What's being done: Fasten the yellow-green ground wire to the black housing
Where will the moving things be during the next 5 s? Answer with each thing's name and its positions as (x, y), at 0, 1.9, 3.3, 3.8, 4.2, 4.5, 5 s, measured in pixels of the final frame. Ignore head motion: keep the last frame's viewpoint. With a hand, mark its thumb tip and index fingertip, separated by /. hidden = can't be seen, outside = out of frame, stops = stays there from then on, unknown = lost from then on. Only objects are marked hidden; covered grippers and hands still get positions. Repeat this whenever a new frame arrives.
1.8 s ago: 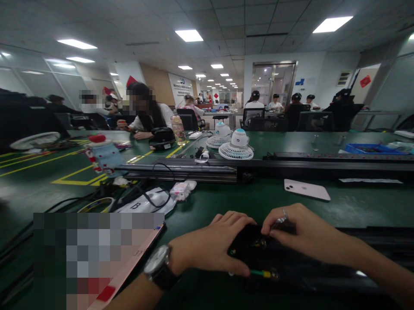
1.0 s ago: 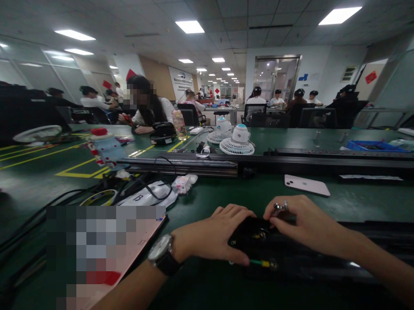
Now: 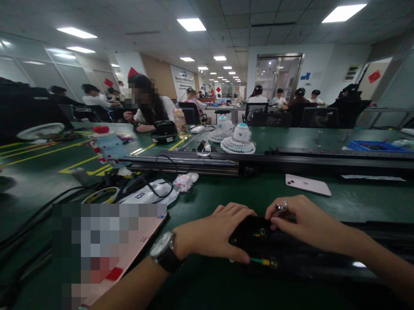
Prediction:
metal L-shaped socket wrench: (275, 215) (284, 227) (276, 215) (277, 214) (277, 217) stops
left hand: (252, 268)/(259, 221) (251, 288)/(261, 231) (253, 266)/(261, 221) stops
right hand: (275, 221)/(268, 225) (272, 236)/(266, 236) (269, 216)/(276, 233) (269, 218)/(276, 236) (270, 219)/(271, 232) (271, 222)/(270, 233) (277, 221)/(269, 230)

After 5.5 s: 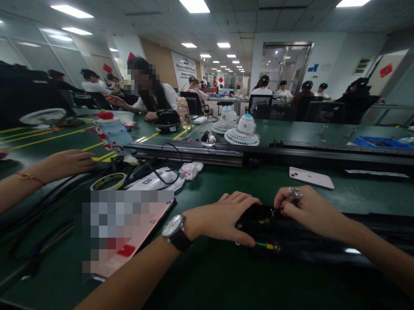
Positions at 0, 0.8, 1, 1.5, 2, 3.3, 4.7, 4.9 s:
metal L-shaped socket wrench: (287, 201) (283, 207) (284, 208) (288, 210) (294, 209) (283, 200) (280, 204) (281, 203)
left hand: (257, 249)/(263, 208) (256, 247)/(263, 208) (256, 246)/(263, 208) (257, 256)/(264, 213) (255, 261)/(263, 215) (257, 245)/(263, 207) (257, 248)/(264, 209) (257, 249)/(263, 209)
right hand: (285, 206)/(278, 212) (283, 213)/(275, 220) (284, 214)/(275, 220) (288, 220)/(279, 225) (281, 214)/(275, 222) (274, 198)/(280, 216) (272, 203)/(278, 220) (272, 203)/(277, 218)

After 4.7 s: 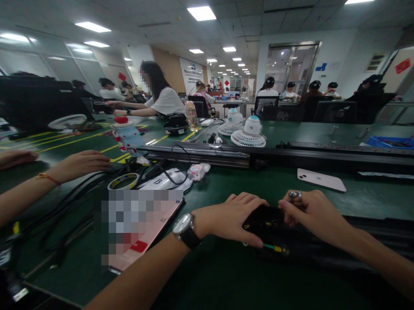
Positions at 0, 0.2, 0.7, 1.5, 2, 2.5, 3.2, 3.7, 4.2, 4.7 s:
metal L-shaped socket wrench: (289, 204) (289, 204) (289, 201) (289, 202) (288, 200) (285, 199) (279, 195) (278, 202) (285, 202) (295, 199)
right hand: (279, 204)/(286, 220) (280, 203)/(285, 218) (279, 201)/(282, 214) (282, 202)/(280, 212) (284, 202)/(283, 207) (285, 199)/(280, 206) (277, 196)/(274, 204) (272, 206)/(279, 219) (281, 208)/(276, 212) (292, 200)/(287, 207)

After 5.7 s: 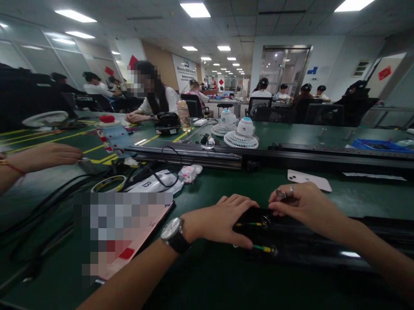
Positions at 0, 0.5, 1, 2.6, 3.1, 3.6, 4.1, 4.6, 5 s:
metal L-shaped socket wrench: (278, 202) (278, 204) (278, 206) (282, 201) (280, 206) (278, 211) (281, 205) (282, 205) (279, 207)
left hand: (254, 248)/(261, 210) (255, 251)/(261, 210) (255, 248)/(261, 210) (255, 249)/(262, 210) (254, 269)/(264, 223) (257, 261)/(262, 216) (257, 250)/(262, 210) stops
right hand: (270, 205)/(271, 210) (269, 207)/(270, 213) (270, 209)/(269, 215) (272, 202)/(272, 213) (231, 225)/(229, 213) (278, 211)/(278, 213) (279, 199)/(279, 208) (276, 204)/(276, 212) (279, 203)/(276, 210)

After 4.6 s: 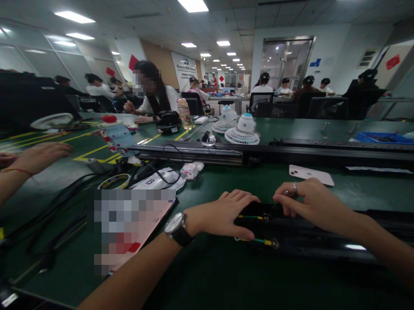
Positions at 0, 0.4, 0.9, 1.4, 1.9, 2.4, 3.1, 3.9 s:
metal L-shaped socket wrench: (281, 200) (278, 201) (283, 201) (283, 198) (283, 199) (282, 199) (294, 183) (300, 180)
left hand: (257, 243)/(262, 205) (257, 244)/(262, 205) (257, 241)/(262, 205) (257, 241)/(262, 205) (256, 243)/(263, 204) (256, 243)/(262, 205) (261, 203)/(263, 205) (264, 228)/(269, 223)
right hand: (276, 198)/(275, 206) (278, 197)/(275, 204) (274, 202)/(274, 210) (277, 193)/(277, 202) (277, 194)/(277, 204) (275, 196)/(275, 206) (293, 171)/(297, 189) (306, 172)/(304, 184)

